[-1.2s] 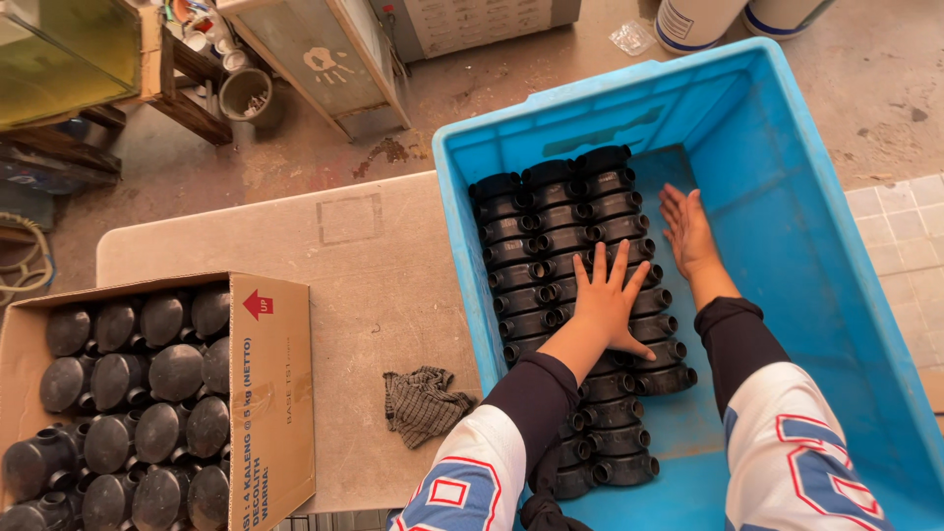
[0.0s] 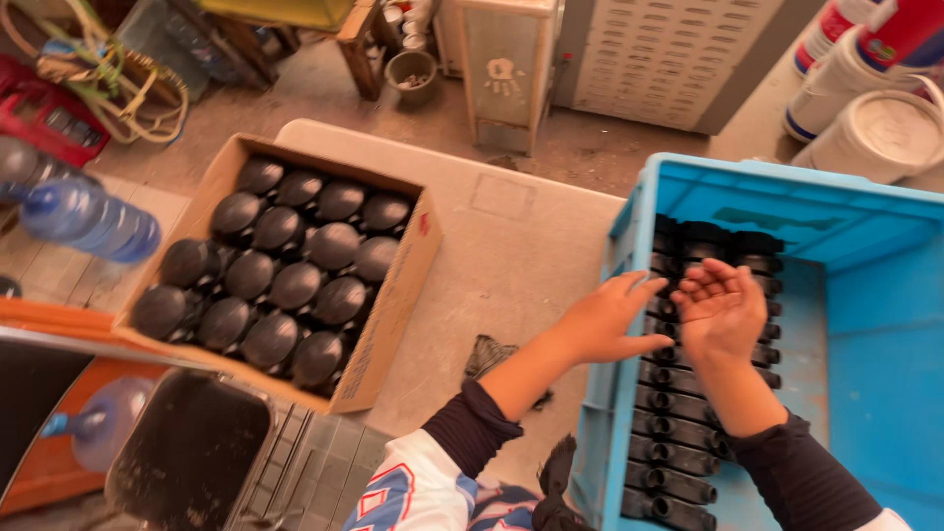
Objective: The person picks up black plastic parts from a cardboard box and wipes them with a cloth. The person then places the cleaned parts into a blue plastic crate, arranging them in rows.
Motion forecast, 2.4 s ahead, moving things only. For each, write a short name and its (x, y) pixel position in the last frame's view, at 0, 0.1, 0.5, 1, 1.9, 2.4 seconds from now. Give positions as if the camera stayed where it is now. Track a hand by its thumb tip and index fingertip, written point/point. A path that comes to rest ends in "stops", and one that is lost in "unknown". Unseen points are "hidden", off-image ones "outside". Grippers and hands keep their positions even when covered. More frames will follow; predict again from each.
round black plastic part: (187, 261) (187, 261) (187, 261) (193, 261) (355, 269) (468, 321)
left hand: (669, 352)/(666, 289) (595, 342)/(587, 285) (356, 289)/(351, 264) (126, 259)/(112, 257) (303, 301)/(278, 249) (447, 359)/(428, 301)
right hand: (745, 272)/(707, 266) (657, 268)/(624, 266) (384, 256)/(377, 261) (189, 229)/(212, 233) (326, 275)/(342, 262) (485, 316)/(469, 309)

